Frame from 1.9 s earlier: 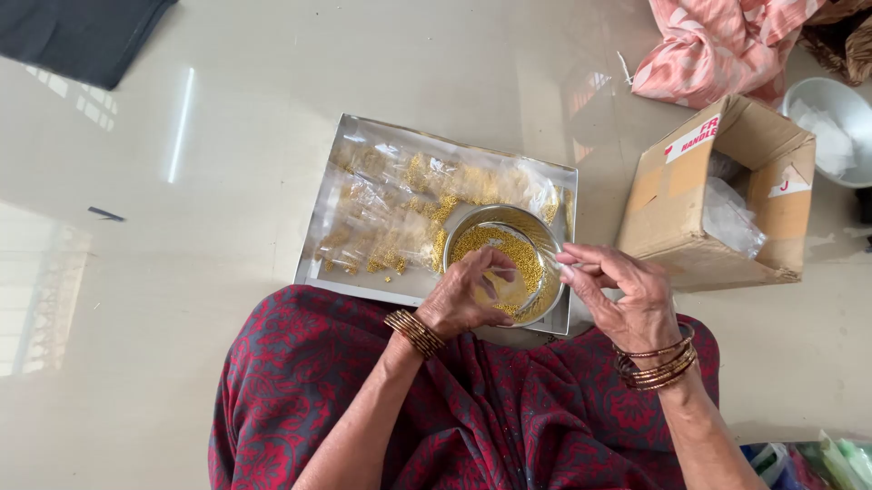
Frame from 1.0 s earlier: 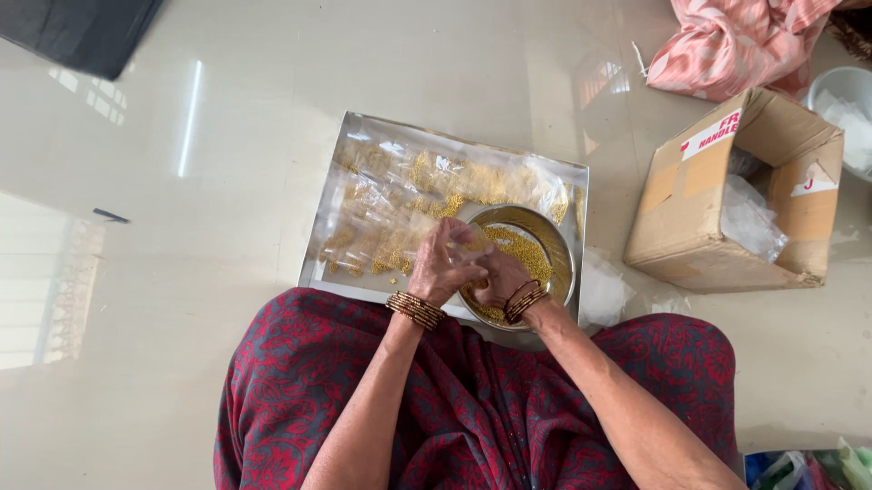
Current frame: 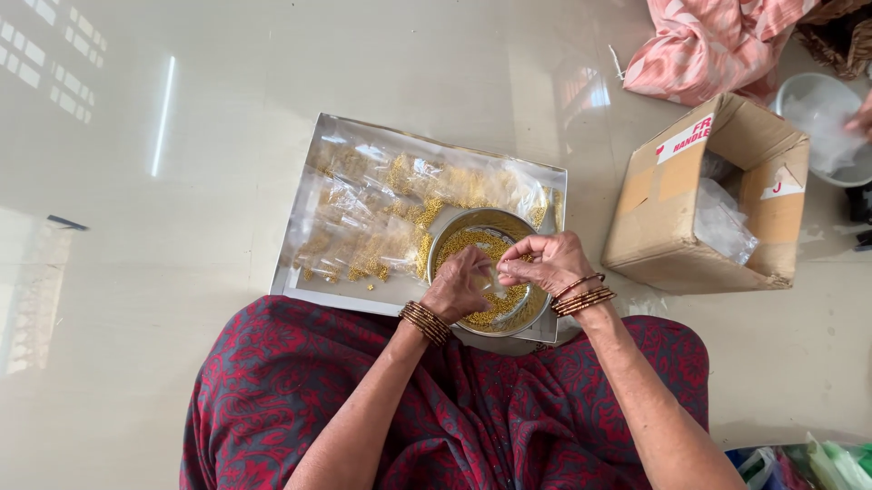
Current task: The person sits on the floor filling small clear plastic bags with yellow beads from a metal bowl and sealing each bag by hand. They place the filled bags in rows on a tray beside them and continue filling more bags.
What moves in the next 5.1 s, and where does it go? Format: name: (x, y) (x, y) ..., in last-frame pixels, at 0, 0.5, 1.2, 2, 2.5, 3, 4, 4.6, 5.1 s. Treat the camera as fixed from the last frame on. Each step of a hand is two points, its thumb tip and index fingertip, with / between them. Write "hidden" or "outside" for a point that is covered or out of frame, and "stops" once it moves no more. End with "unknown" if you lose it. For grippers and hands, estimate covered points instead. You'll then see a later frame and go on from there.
small clear plastic bag: (492, 279) (485, 283) (490, 299) (504, 294) (585, 231) (538, 212) (545, 204) stops
small clear plastic bag: hidden hidden hidden hidden hidden hidden hidden (582, 280) (524, 318)
left hand: (491, 305)/(486, 264) (497, 308)/(487, 263) (482, 262)/(525, 288) (495, 308)/(502, 301) (481, 284)/(481, 293) (479, 288)/(475, 297) (453, 283)/(456, 286) (472, 291)/(475, 293) (493, 295)/(496, 302)
right hand: (505, 264)/(504, 259) (499, 278)/(494, 263) (522, 294)/(520, 253) (521, 298)/(523, 291) (586, 243)/(589, 248) (565, 219)/(560, 223) (585, 295)/(597, 289) (604, 279)/(607, 277) (572, 283)/(550, 292)

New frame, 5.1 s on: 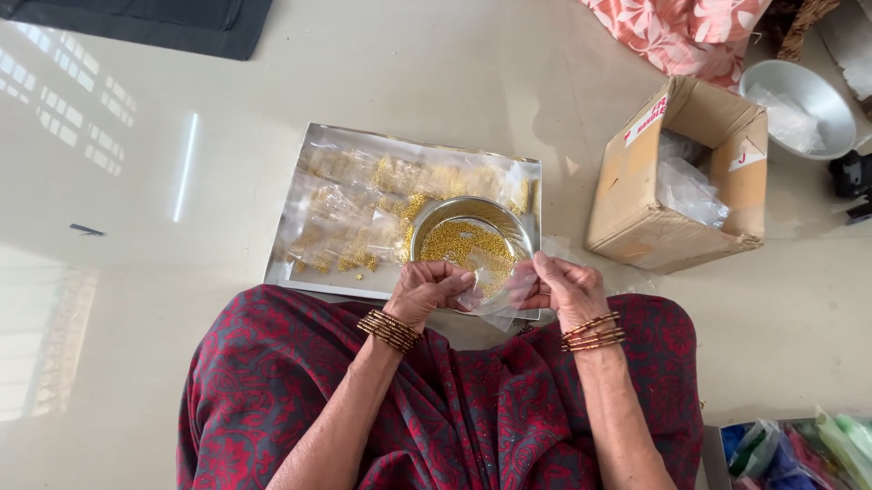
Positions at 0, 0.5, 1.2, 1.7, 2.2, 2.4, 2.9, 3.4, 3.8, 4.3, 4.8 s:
small clear plastic bag: (499, 295) (488, 302) (487, 287) (474, 285) (476, 285) (477, 281) (470, 289) (461, 292) (465, 290) (467, 285) (481, 287)
left hand: (468, 276)/(472, 283) (478, 294)/(467, 295) (466, 276)/(466, 279) (475, 278)/(478, 294) (474, 276)/(479, 289) (477, 273)/(479, 290) (468, 272)/(464, 272) (457, 277)/(457, 276) (462, 279)/(448, 282) (466, 275)/(456, 275) (468, 283)/(463, 275)
right hand: (538, 256)/(522, 269) (505, 287)/(500, 285) (540, 246)/(546, 253) (472, 294)/(480, 270) (492, 274)/(501, 266) (479, 283)/(490, 268) (481, 279)/(483, 278) (469, 297)/(464, 291) (457, 303)/(470, 283) (479, 276)/(487, 281) (495, 275)/(501, 272)

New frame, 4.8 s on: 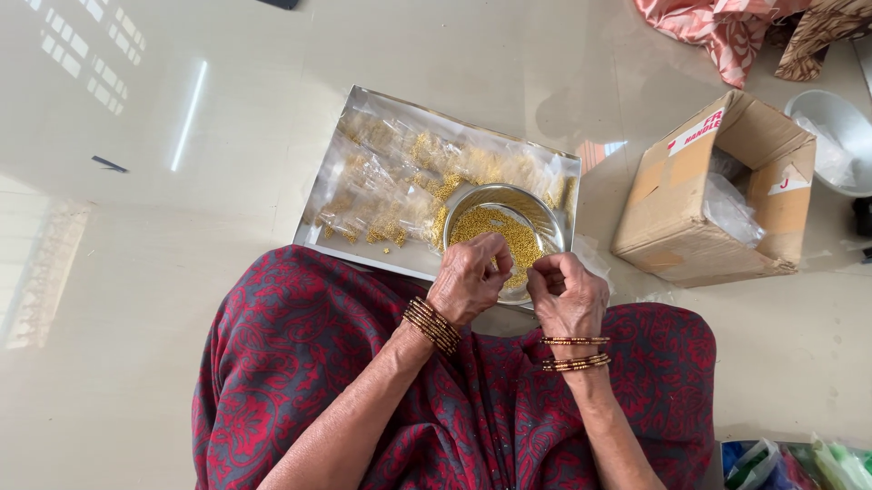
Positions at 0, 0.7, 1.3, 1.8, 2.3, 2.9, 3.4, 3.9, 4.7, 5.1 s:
small clear plastic bag: (516, 279) (505, 267) (501, 262) (439, 219) (425, 217) (421, 220) (428, 221) (482, 248) (507, 263) (503, 261)
left hand: (505, 273)/(502, 264) (494, 280)/(505, 261) (505, 274)/(505, 260) (425, 215)/(443, 197) (407, 208)/(420, 192) (403, 210)/(417, 195) (411, 212)/(426, 196) (464, 249)/(474, 232) (498, 267)/(504, 259) (494, 269)/(499, 257)
right hand: (531, 268)/(538, 267) (507, 286)/(504, 270) (508, 276)/(498, 263) (497, 294)/(515, 258) (488, 251)/(500, 233) (474, 266)/(477, 257) (466, 282)/(471, 248) (505, 268)/(506, 271) (508, 252)/(509, 244) (508, 251)/(506, 245)

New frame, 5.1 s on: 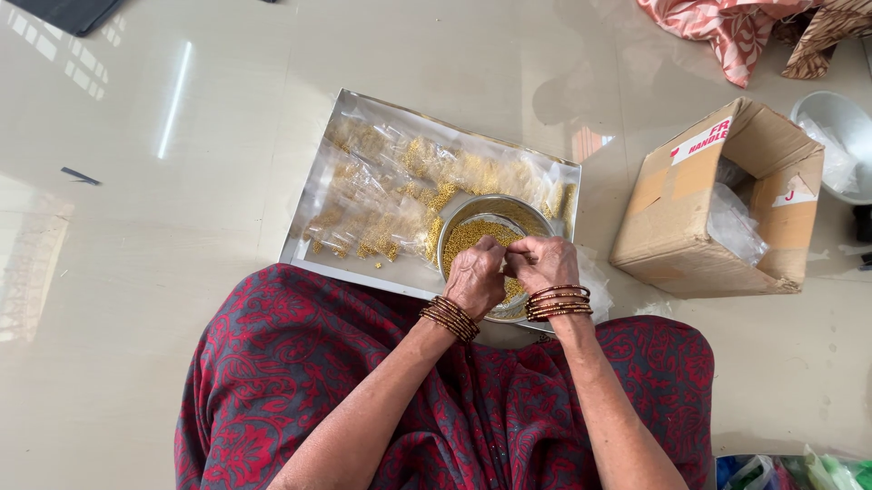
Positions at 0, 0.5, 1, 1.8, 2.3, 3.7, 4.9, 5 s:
metal bowl of yellow beads: (499, 257) (499, 257) (499, 257) (499, 257) (499, 257) (499, 257) (517, 256) (524, 258)
small clear plastic bag: (505, 267) (496, 260) (500, 267) (501, 268) (515, 257) (518, 260) (396, 233) (403, 232)
left hand: (495, 274)/(501, 262) (478, 245)/(493, 238) (488, 248)/(499, 247) (494, 244)/(499, 237) (502, 241)/(516, 244) (508, 257)/(512, 257) (376, 203)/(379, 201) (384, 203)/(386, 204)
right hand: (510, 256)/(508, 250) (521, 268)/(515, 261) (504, 296)/(506, 296) (520, 269)/(515, 270) (536, 262)/(540, 258) (545, 280)/(569, 248) (562, 286)/(578, 276) (572, 286)/(591, 272)

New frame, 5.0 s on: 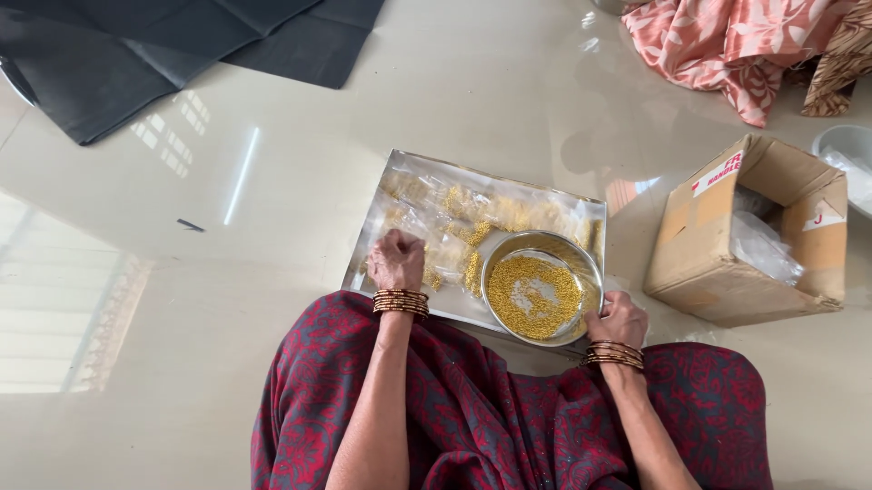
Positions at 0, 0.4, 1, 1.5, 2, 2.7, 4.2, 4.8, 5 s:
small clear plastic bag: (431, 265) (471, 266) (481, 270) (468, 290) stops
small clear plastic bag: hidden hidden hidden hidden (462, 243) (510, 270) (450, 232) (432, 233) (451, 232)
left hand: (414, 244)/(415, 244) (457, 245)/(458, 244) (481, 260)/(490, 250) (459, 259)/(466, 242) (450, 247)/(458, 247) (502, 260)/(496, 255) (430, 221)/(437, 198) (401, 215)/(407, 184) (432, 230)/(447, 205)
right hand: (590, 311)/(607, 297) (597, 322)/(609, 314) (593, 327)/(607, 322) (530, 304)/(533, 300) (526, 317)/(530, 313) (531, 275)/(522, 263) (523, 265)/(524, 256) (485, 254)/(480, 257) (481, 246)/(478, 246)

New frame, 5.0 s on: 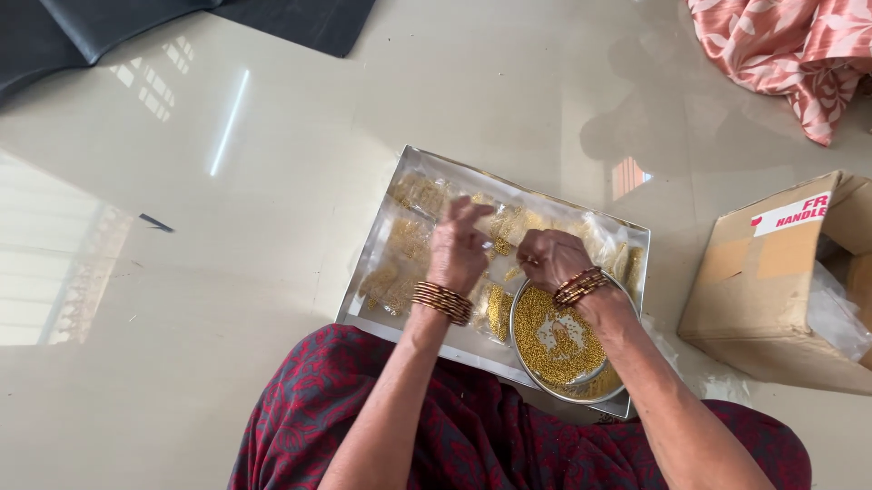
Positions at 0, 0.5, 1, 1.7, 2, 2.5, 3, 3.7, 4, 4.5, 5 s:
small clear plastic bag: (496, 244) (502, 273) (512, 268) stops
small clear plastic bag: (417, 193) (417, 193) (417, 193) (428, 188) (427, 172) (615, 279) (622, 353) (626, 355) (628, 360) (621, 359) (623, 354)
left hand: (474, 239)/(496, 211) (486, 282)/(498, 262) (415, 213)/(404, 182) (413, 191)/(402, 171) (407, 169)/(414, 169) (574, 247)/(571, 238) (572, 334)/(562, 308) (582, 341)/(577, 334) (593, 331)/(588, 342) (587, 331)/(578, 342) (576, 330)/(575, 339)
right hand: (529, 261)/(525, 259) (524, 274)/(524, 273) (539, 311)/(543, 292) (558, 373)/(557, 352) (559, 375)/(556, 352) (635, 325)/(585, 294) (614, 354)/(622, 364) (630, 348)/(646, 345) (647, 342)/(649, 347) (642, 348)/(645, 335) (661, 343)/(667, 337)

